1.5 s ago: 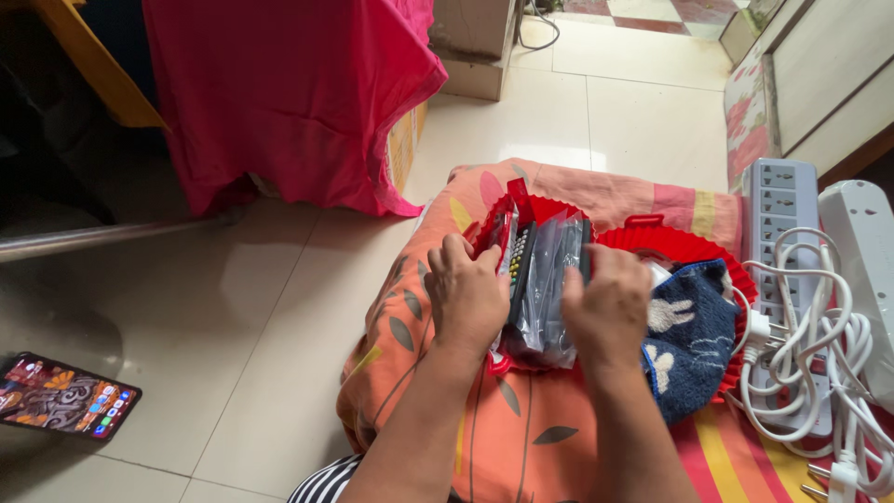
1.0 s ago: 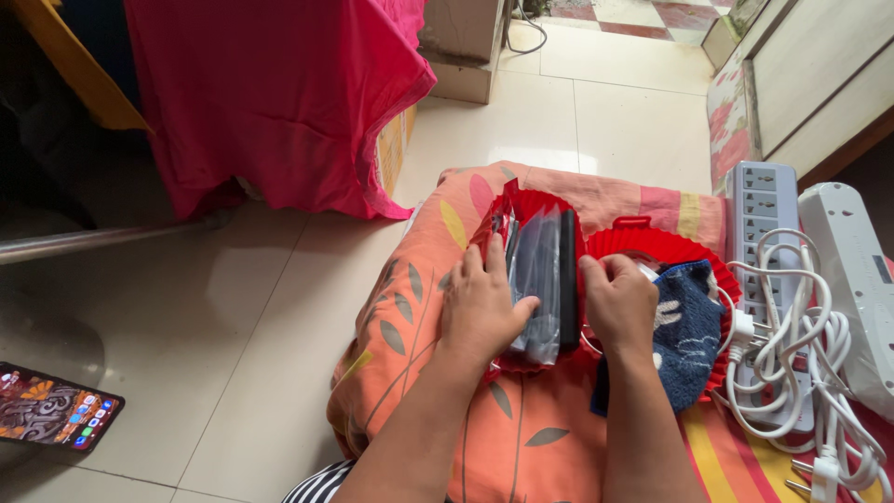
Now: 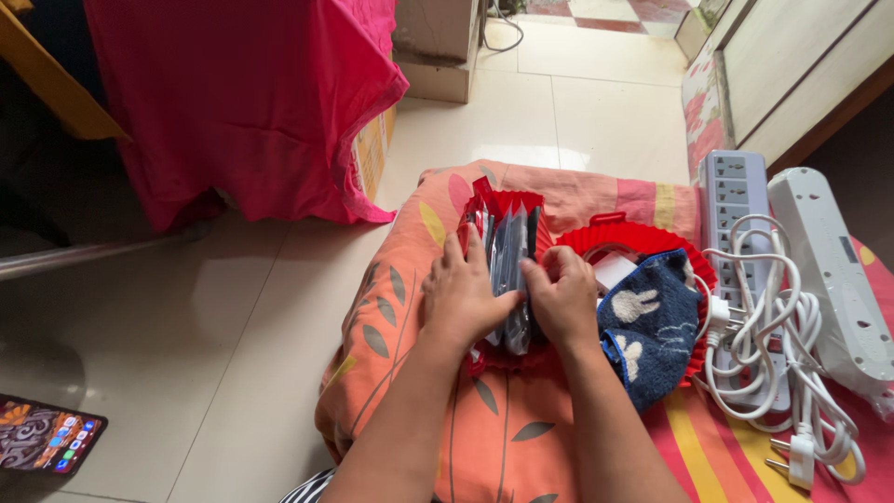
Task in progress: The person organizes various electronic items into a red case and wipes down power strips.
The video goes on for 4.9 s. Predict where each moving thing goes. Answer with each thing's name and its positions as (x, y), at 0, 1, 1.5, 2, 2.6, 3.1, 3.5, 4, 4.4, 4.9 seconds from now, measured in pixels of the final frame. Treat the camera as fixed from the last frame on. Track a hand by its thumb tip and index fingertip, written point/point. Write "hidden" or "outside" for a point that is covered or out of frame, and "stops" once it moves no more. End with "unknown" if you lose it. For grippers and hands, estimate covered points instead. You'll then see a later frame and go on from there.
navy bunny-print cloth: (650, 324) (650, 324) (650, 324) (650, 324) (633, 318) (591, 319) (587, 362) (750, 312) (640, 446) (680, 387)
red silicone basket of wrapped remotes: (506, 274) (517, 276) (522, 268) (527, 274) (597, 367) stops
left hand: (517, 295)/(464, 226) (510, 278)/(477, 219) (518, 315)/(513, 245) (526, 318)/(509, 245) (558, 288)/(542, 257) (576, 322)/(592, 298) (554, 338)/(553, 325) (597, 297)/(604, 298) outside (533, 331)/(560, 317)
right hand: (526, 262)/(543, 264) (522, 266)/(549, 238) (522, 268)/(544, 237) (558, 254)/(581, 230) (632, 291)/(654, 260) (627, 339)/(630, 239) (623, 366)/(617, 308) (770, 325)/(829, 313) outside (819, 364)/(801, 343)

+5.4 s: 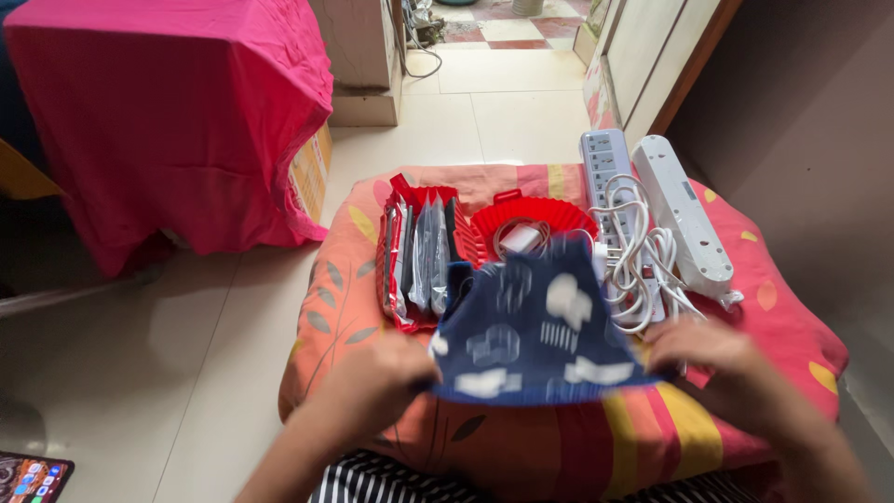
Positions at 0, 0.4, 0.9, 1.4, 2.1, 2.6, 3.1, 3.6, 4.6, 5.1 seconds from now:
navy bunny-print cloth: (531, 333) (524, 341) (515, 349) (505, 333) (499, 263) (439, 259) (487, 223) (489, 260) (516, 247) (530, 227)
red silicone basket of wrapped remotes: (423, 254) (423, 254) (423, 254) (423, 254) (423, 254) (423, 254) (405, 234) (414, 248) (423, 253) (425, 258)
left hand: (424, 379)/(434, 382) (438, 352)/(440, 328) (434, 392)/(442, 378) (417, 335)/(418, 321) (498, 278)/(500, 282) (445, 283)/(458, 260) (385, 255)/(372, 232) (394, 265)/(366, 240) (395, 266)/(373, 247) (471, 344)/(465, 344)
right hand: (663, 378)/(649, 366) (621, 355)/(626, 340) (627, 397)/(621, 387) (571, 299)/(582, 280) (530, 300)/(527, 287) (456, 304)/(455, 277) (509, 242)/(495, 227) (534, 268)/(509, 259) (543, 262)/(535, 246) (546, 235)/(540, 223)

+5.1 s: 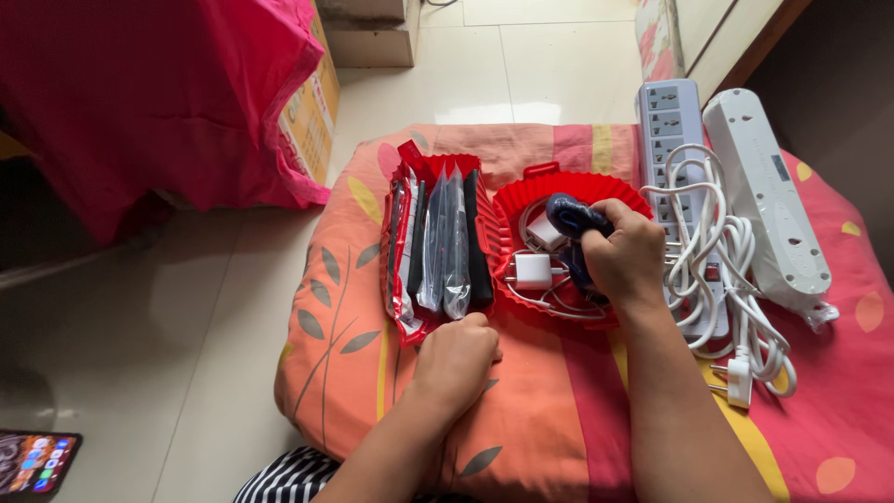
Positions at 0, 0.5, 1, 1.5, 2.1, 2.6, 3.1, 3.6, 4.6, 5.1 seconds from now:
navy bunny-print cloth: (580, 231) (599, 213) (529, 229) (517, 224) (528, 231) (564, 211) (658, 177) (718, 196) (603, 208) (624, 195)
red silicone basket of wrapped remotes: (440, 245) (440, 245) (440, 245) (429, 240) (422, 237) (421, 241) (424, 246) (431, 244) stops
left hand: (494, 354)/(487, 354) (362, 266)/(358, 265) (439, 296)/(420, 235) (449, 305)/(437, 260) (455, 278)/(425, 245) (467, 232)/(457, 225) (503, 246)/(474, 236) (497, 214)/(495, 222) (563, 328)/(554, 318) (545, 287)/(544, 290)
right hand: (595, 227)/(587, 211) (610, 215)/(616, 199) (561, 238)/(533, 223) (546, 241)/(519, 217) (566, 250)/(526, 233) (594, 227)/(575, 198) (668, 191)/(681, 166) (746, 190)/(745, 180) (609, 223)/(621, 196) (627, 205)/(644, 185)

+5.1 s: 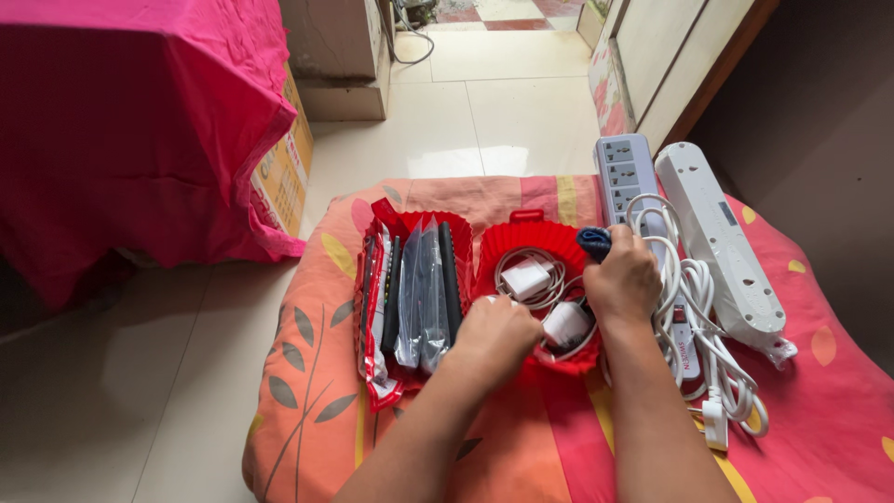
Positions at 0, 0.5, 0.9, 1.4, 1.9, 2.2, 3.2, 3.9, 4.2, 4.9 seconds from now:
navy bunny-print cloth: (595, 243) (521, 222) (560, 181) (529, 282) (540, 266) (565, 210) (529, 280) (525, 331) (539, 251) (511, 332)
left hand: (526, 337)/(525, 340) (545, 370)/(548, 371) (529, 366)/(532, 364) (498, 305)/(493, 298) (500, 297)/(498, 296) (496, 304)/(495, 295) (501, 305)/(503, 284) (500, 307)/(501, 288) (478, 291)/(483, 277) (473, 288)/(474, 283)
right hand: (599, 253)/(613, 234) (528, 232)/(529, 213) (544, 188)/(568, 160) (536, 271)/(519, 261) (539, 294)/(520, 270) (564, 256)/(549, 231) (557, 283)/(541, 284) (553, 335)/(544, 333) (561, 283)/(541, 264) (541, 331)/(505, 323)

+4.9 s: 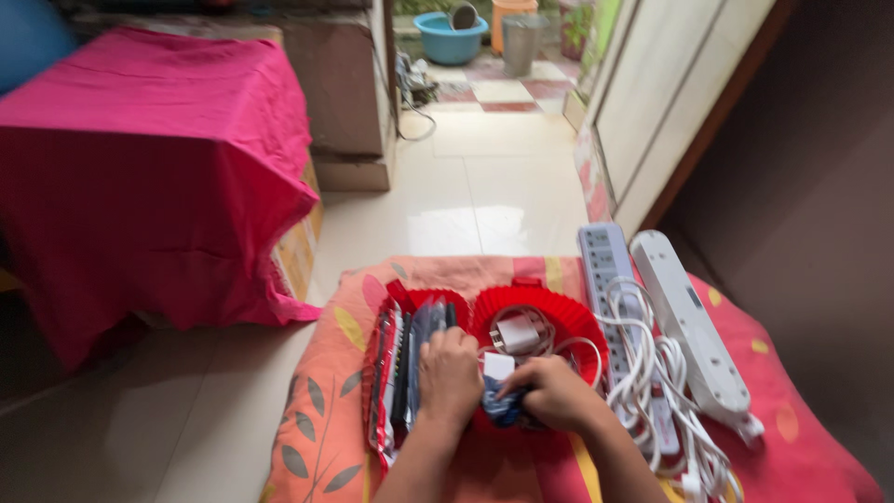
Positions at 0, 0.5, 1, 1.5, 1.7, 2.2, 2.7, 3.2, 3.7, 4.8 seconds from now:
navy bunny-print cloth: (504, 401) (521, 285) (519, 307) (562, 360) (580, 354) (504, 431) (499, 363) (493, 404) (540, 365) (462, 345)
left hand: (470, 360)/(471, 355) (463, 352)/(461, 352) (464, 350)/(462, 351) (463, 351)/(459, 348) (460, 351)/(457, 352) (468, 349)/(465, 350) (402, 372)/(393, 343) (475, 369)/(443, 361) (477, 371)/(457, 369) (401, 365)/(359, 346)
right hand: (531, 401)/(499, 392) (540, 287)/(531, 279) (535, 312)/(522, 310) (596, 367)/(574, 368) (609, 363)/(585, 364) (542, 436)/(516, 436) (517, 359)/(500, 336) (508, 435)/(496, 389) (548, 398)/(554, 361) (433, 378)/(475, 327)

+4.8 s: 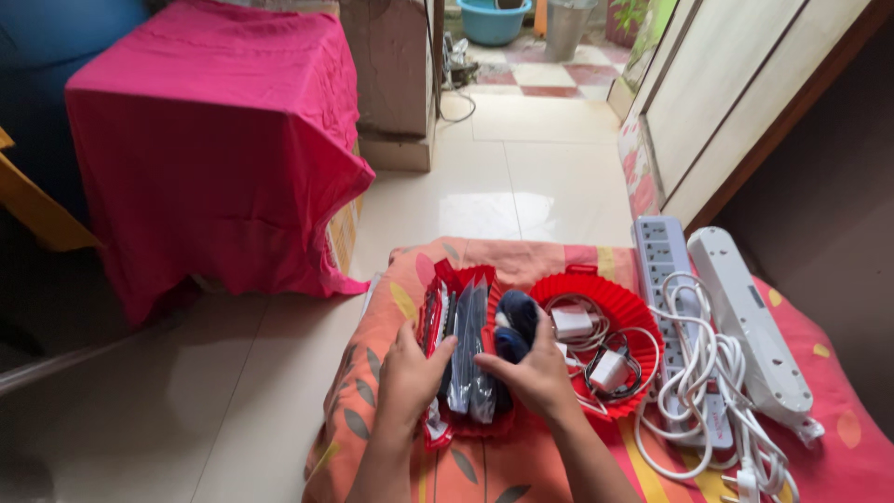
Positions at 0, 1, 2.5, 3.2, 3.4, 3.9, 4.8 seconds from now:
navy bunny-print cloth: (514, 324) (681, 260) (590, 305) (627, 277) (589, 358) (633, 405) (610, 242)
red silicone basket of wrapped remotes: (465, 349) (585, 300) (584, 337) (592, 337) (584, 331) (592, 331) (588, 339)
left hand: (451, 340)/(408, 320) (530, 280)/(534, 267) (505, 306)/(515, 297) (542, 330)/(533, 302) (543, 318)/(527, 299) (534, 309)/(525, 300) (552, 339)/(523, 297)
right hand: (485, 354)/(527, 308) (650, 280)/(679, 255) (639, 319)/(590, 298) (648, 308)/(617, 280) (640, 375)/(589, 368) (680, 417)/(638, 400) (613, 266)/(591, 242)

